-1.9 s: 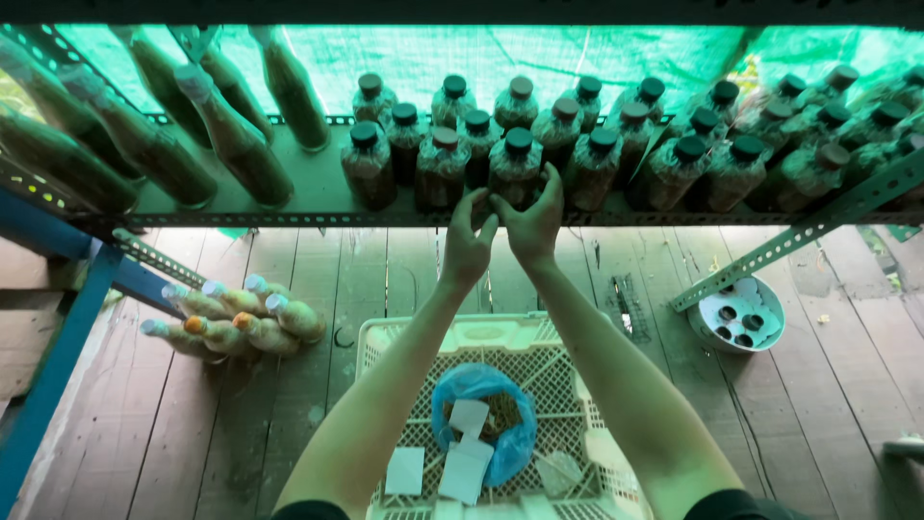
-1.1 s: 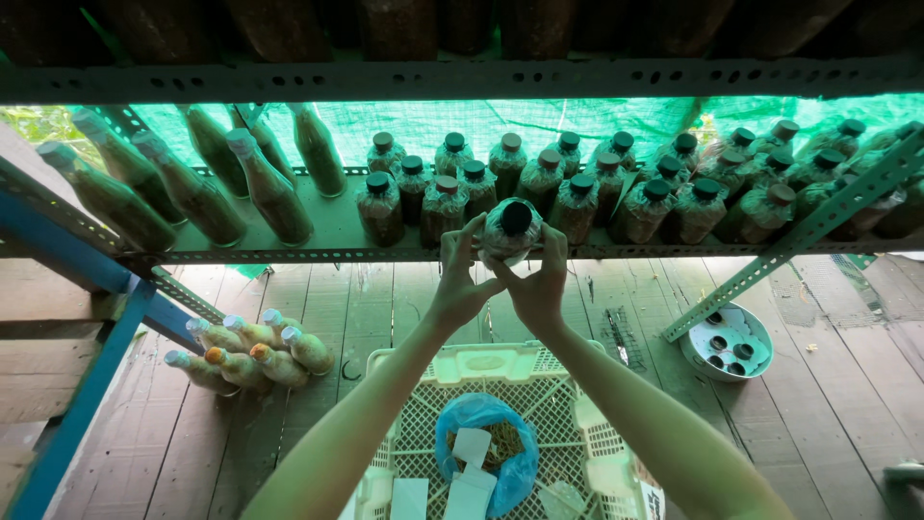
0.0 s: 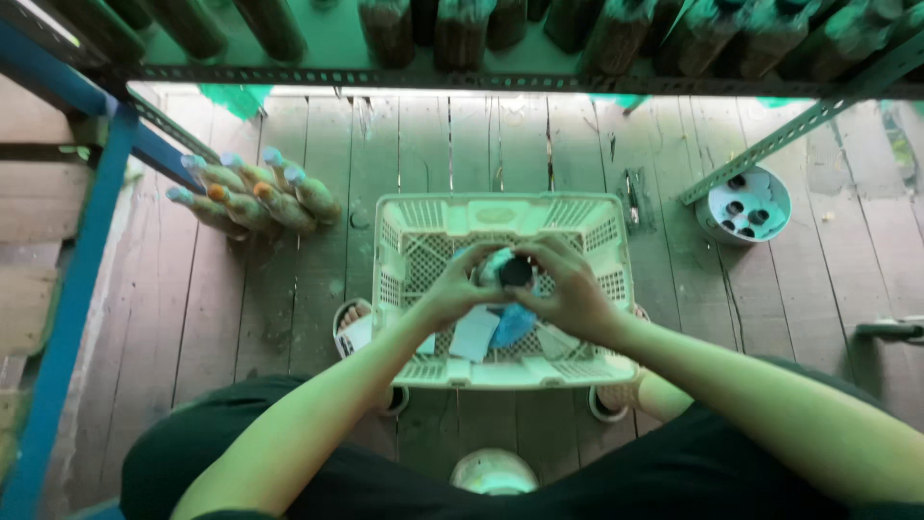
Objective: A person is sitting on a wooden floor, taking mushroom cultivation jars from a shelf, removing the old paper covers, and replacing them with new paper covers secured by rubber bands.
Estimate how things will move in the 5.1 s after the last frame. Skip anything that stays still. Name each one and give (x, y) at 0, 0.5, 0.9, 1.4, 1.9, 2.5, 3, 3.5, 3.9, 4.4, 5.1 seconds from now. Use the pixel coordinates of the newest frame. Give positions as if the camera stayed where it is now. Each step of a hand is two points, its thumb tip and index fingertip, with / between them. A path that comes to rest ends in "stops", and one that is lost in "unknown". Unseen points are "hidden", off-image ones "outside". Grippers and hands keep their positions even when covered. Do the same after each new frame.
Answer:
mushroom culture jar: (501, 273) (478, 300) (436, 296) (440, 308) (448, 307) (446, 308) (439, 315) (438, 315) (438, 321) (437, 328) (440, 320)
black jar cap: (515, 272) (483, 293) (438, 283) (435, 292) (442, 291) (543, 290) (549, 267) stops
white paper square: (480, 285) (480, 285) (480, 285) (480, 285) (480, 285) (480, 285) (471, 290) (454, 286) (436, 304) stops
left hand: (523, 293)/(515, 245) (500, 327)/(489, 276) (452, 312)/(440, 270) (454, 324)/(444, 285) (457, 325)/(450, 284) (454, 328)/(445, 289) (448, 335)/(435, 297) (440, 309)/(439, 288) (437, 297)/(436, 302) (437, 309)/(434, 301) (447, 322)/(440, 298)
right hand: (505, 289)/(510, 249) (475, 304)/(482, 280) (435, 295)/(441, 274) (440, 308)/(444, 289) (447, 308)/(448, 287) (542, 295)/(563, 278) (491, 292)/(495, 287) (478, 284)/(479, 283) (455, 304)/(457, 299) (434, 320)/(441, 294) (440, 322)/(443, 293)

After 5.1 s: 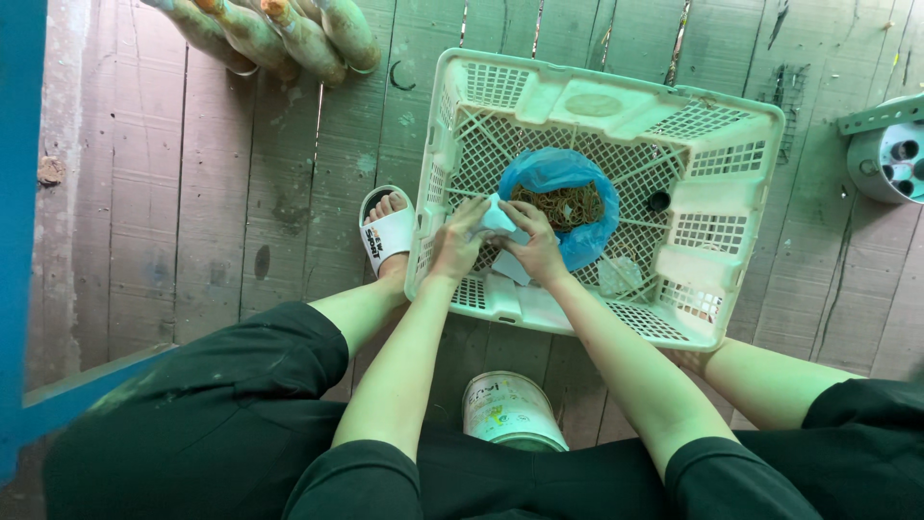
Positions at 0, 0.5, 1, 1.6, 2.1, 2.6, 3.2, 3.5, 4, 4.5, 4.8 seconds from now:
left hand: (495, 233)/(492, 202) (517, 232)/(493, 190) (507, 233)/(498, 198) (491, 221)/(504, 184) (493, 219)/(496, 188) (504, 229)/(497, 200) (521, 235)/(503, 198) (516, 229)/(504, 203) (517, 230)/(505, 207) (507, 227)/(504, 207) (508, 229)/(504, 208)
right hand: (491, 235)/(500, 199) (499, 231)/(501, 195) (494, 227)/(492, 199) (495, 225)/(494, 192) (510, 218)/(502, 192) (515, 220)/(512, 191) (511, 224)/(507, 196) (507, 218)/(504, 201) (513, 218)/(506, 205) (492, 226)/(507, 198) (489, 224)/(506, 200)

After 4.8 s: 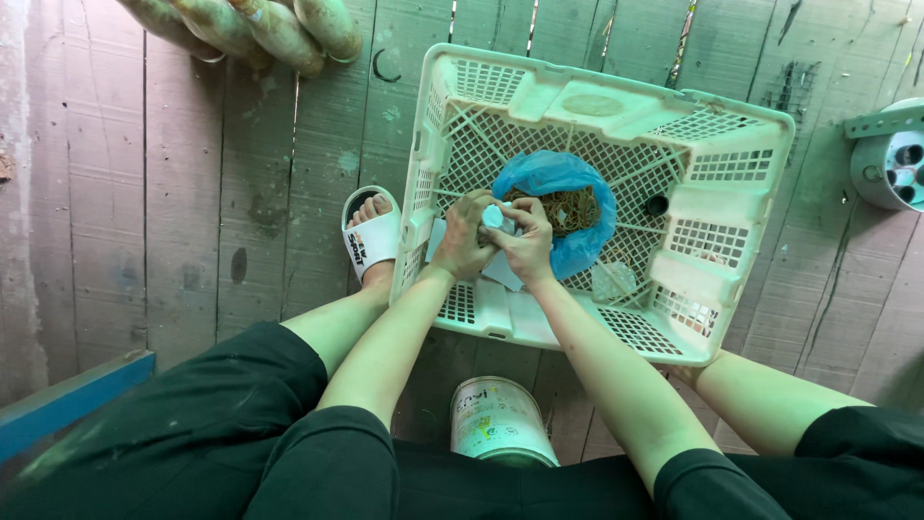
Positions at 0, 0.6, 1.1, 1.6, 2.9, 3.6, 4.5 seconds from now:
white paper square: (494, 217) (497, 215) (492, 218) (454, 170) stops
yellow rubber band: hidden hidden (518, 208) (514, 205) (496, 203) stops
left hand: (500, 232)/(496, 209) (509, 228)/(497, 205) (504, 240)/(491, 201) (493, 229)/(479, 195) (502, 210)/(502, 183) (496, 185)/(491, 190) (507, 214)/(488, 191)
right hand: (480, 226)/(498, 202) (533, 217)/(537, 208) (526, 206)/(528, 202) (519, 195)/(519, 191) (500, 206)/(499, 202) (496, 198)/(504, 193) (501, 194)/(502, 193)

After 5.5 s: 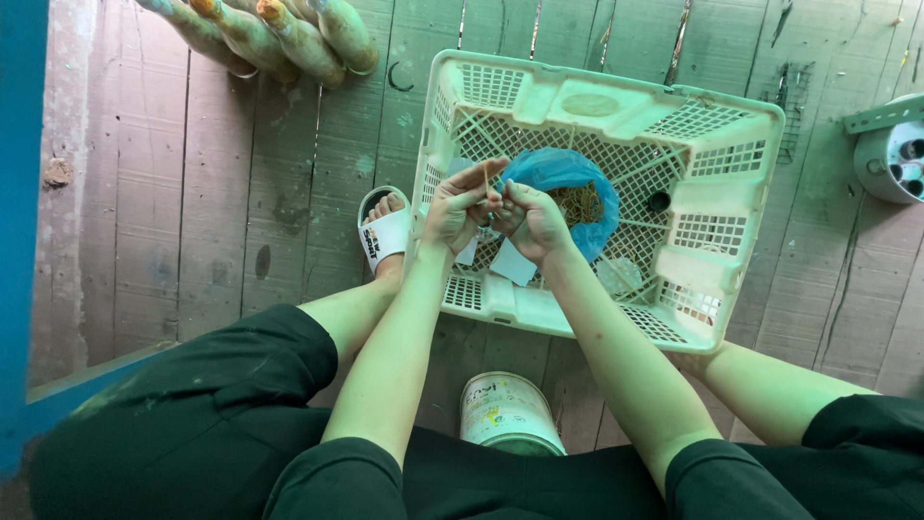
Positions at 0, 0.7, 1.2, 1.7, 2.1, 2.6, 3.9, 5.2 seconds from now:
mushroom culture jar: (489, 224) (489, 224) (489, 224) (489, 224) (489, 224) (489, 224) (492, 238) (525, 223)
white paper square: (459, 166) (459, 166) (459, 166) (459, 166) (454, 174) (477, 201) (488, 223) (524, 206)
yellow rubber band: (488, 185) (490, 175) (476, 194) (469, 215) (457, 224) (462, 222) (462, 220) (497, 204)
left hand: (491, 187)/(493, 162) (492, 175)/(494, 150) (457, 185)/(474, 163) (456, 207)/(468, 192) (442, 215)/(458, 201) (444, 210)/(460, 200) (459, 205)/(466, 206) (515, 204)/(507, 198)
right hand: (505, 179)/(502, 193) (507, 178)/(502, 184) (498, 187)/(497, 196) (479, 170)/(483, 168) (472, 174)/(472, 173) (501, 200)/(508, 211) (487, 230)/(500, 210) (516, 223)/(531, 192)

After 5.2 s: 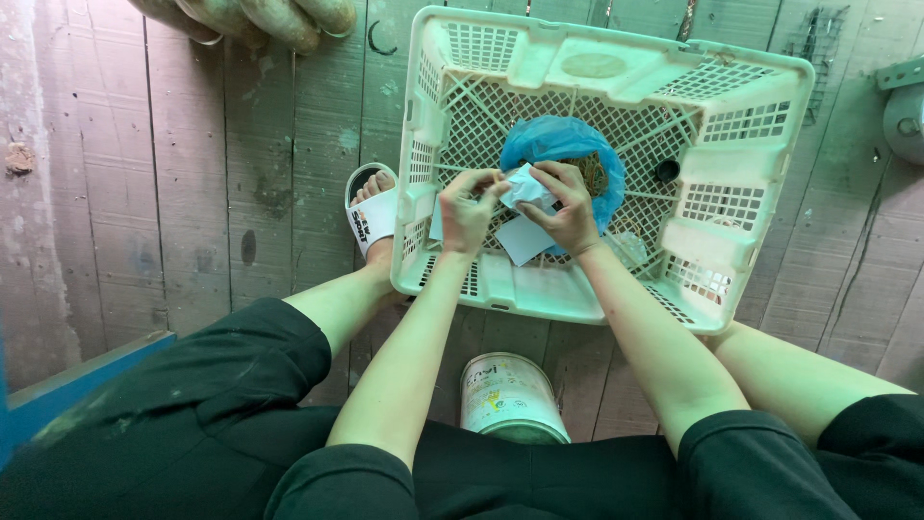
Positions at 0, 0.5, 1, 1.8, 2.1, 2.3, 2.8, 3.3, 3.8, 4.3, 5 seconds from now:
white paper square: (524, 188) (535, 185) (536, 192) (529, 193) (531, 192) (532, 192) (530, 191) (529, 188) (533, 186) (541, 181) (543, 180)
left hand: (515, 182)/(505, 175) (544, 203)/(538, 181) (536, 204)/(531, 182) (536, 205)/(535, 178) (534, 205)/(535, 179) (535, 203)/(534, 178) (532, 202)/(515, 197) (533, 196)/(514, 196) (531, 193)/(517, 200) (540, 192)/(533, 185) (551, 199)/(543, 169)
right hand: (516, 202)/(532, 167) (531, 200)/(526, 174) (527, 204)/(527, 176) (537, 190)/(529, 181) (532, 199)/(531, 184) (530, 197)/(531, 182) (525, 201)/(531, 184) (524, 197)/(531, 183) (524, 199)/(535, 182) (524, 197)/(547, 178) (545, 190)/(543, 175)

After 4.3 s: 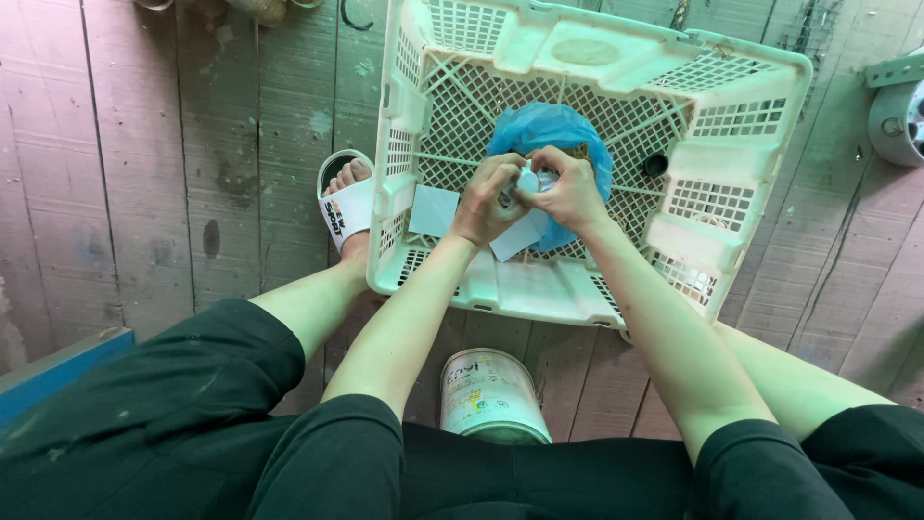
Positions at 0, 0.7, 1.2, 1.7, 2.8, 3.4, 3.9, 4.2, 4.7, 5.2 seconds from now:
left hand: (524, 188)/(518, 182) (536, 195)/(529, 164) (533, 189)/(525, 159) (530, 198)/(523, 160) (535, 196)/(525, 169) (515, 181)/(524, 159) (528, 191)/(533, 158) stops
right hand: (508, 192)/(532, 172) (529, 187)/(529, 171) (537, 183)/(548, 176) (534, 189)/(536, 191) (542, 191)/(541, 192) (538, 186)/(539, 185) stops

